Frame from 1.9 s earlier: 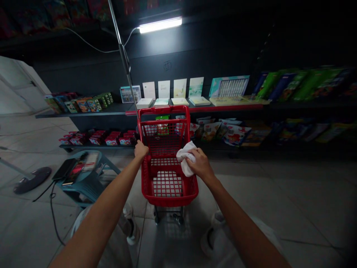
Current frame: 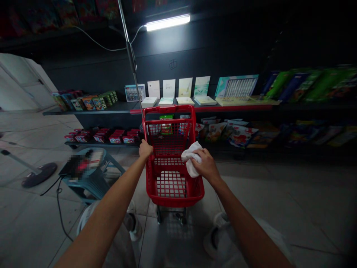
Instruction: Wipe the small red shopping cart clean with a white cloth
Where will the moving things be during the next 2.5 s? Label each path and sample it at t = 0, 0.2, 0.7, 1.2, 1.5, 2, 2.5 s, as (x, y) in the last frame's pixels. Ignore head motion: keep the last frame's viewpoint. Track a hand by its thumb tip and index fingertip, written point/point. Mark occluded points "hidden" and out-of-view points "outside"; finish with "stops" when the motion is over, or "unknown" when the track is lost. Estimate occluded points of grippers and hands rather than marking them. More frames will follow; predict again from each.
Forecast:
white cloth: (192, 157) (191, 156) (178, 128) (155, 117) (176, 118) (180, 126) (170, 143)
right hand: (193, 158)/(191, 154) (192, 157)/(191, 153) (179, 130)/(178, 126) (158, 125)/(154, 120) (180, 125)/(177, 120) (175, 129)/(178, 126) (173, 142)/(170, 140)

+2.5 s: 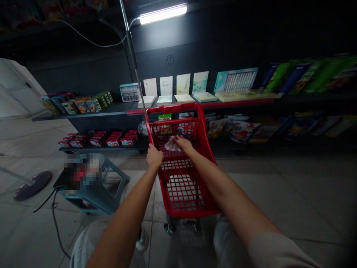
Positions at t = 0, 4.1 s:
small red shopping cart: (181, 162) (173, 152)
white cloth: (173, 144) (163, 170)
left hand: (158, 152)/(155, 147) (148, 146)/(145, 141)
right hand: (177, 143)/(173, 141) (167, 173)/(163, 167)

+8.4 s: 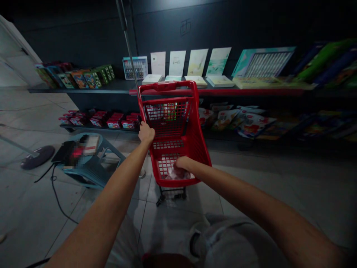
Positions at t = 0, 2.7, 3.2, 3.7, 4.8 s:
small red shopping cart: (172, 137) (174, 140) (169, 140) (166, 140) (163, 140)
white cloth: (178, 173) (155, 142) (156, 172) (172, 177) (165, 178)
left hand: (149, 130)/(146, 125) (148, 122)/(148, 125) (144, 122)/(144, 126) (141, 121)/(142, 125) (140, 120)/(140, 123)
right hand: (166, 163)/(168, 160) (155, 146)/(153, 141) (157, 178)/(159, 178) (169, 182)/(170, 178) (164, 186)/(171, 180)

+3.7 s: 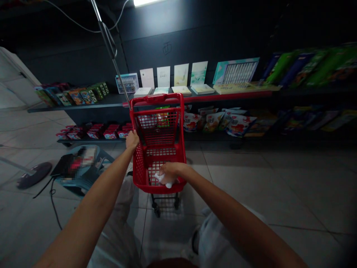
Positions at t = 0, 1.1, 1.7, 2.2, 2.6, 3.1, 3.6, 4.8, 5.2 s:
small red shopping cart: (158, 146) (156, 146) (159, 147) (159, 144) (159, 142) (164, 141) (178, 141) (180, 140) (182, 138)
white cloth: (165, 179) (158, 179) (156, 179) (156, 171) (153, 168) (156, 167) (181, 145) (154, 161) (151, 162)
left hand: (134, 130)/(135, 134) (133, 129)/(133, 132) (140, 162)/(133, 149) (138, 155)/(136, 146) (137, 152)/(137, 146) (142, 150)/(143, 146) (148, 145)/(148, 145) (149, 155)/(146, 164) (151, 153)/(148, 160)
right hand: (162, 183)/(163, 180) (156, 186)/(164, 181) (155, 186)/(160, 179) (158, 176)/(158, 169) (157, 173)/(156, 168) (161, 174)/(159, 168) (183, 148)/(183, 143) (157, 164)/(159, 161) (152, 166)/(155, 164)

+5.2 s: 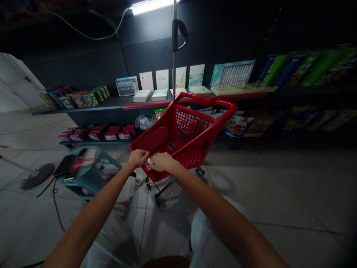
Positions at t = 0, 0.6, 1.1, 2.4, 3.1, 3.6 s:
small red shopping cart: (180, 138) (179, 139) (180, 139) (175, 137) (174, 138) (172, 137)
white cloth: (150, 162) (176, 144) (146, 163) (145, 162) (164, 147) (182, 120)
left hand: (149, 153)/(146, 160) (147, 152)/(145, 160) (146, 151)/(144, 159) (145, 153)/(140, 159) (141, 153)/(137, 160) (160, 158)/(155, 163)
right hand: (150, 165)/(153, 163) (177, 144)/(180, 144) (148, 162)/(151, 163) (147, 163)/(148, 162) (169, 146)/(169, 146) (189, 127)/(187, 120)

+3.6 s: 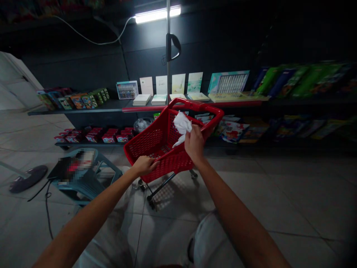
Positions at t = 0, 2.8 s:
small red shopping cart: (171, 141) (181, 138)
white cloth: (182, 126) (171, 158)
left hand: (159, 162)/(153, 167) (166, 155)/(160, 161)
right hand: (188, 133)/(186, 126) (167, 158)/(167, 156)

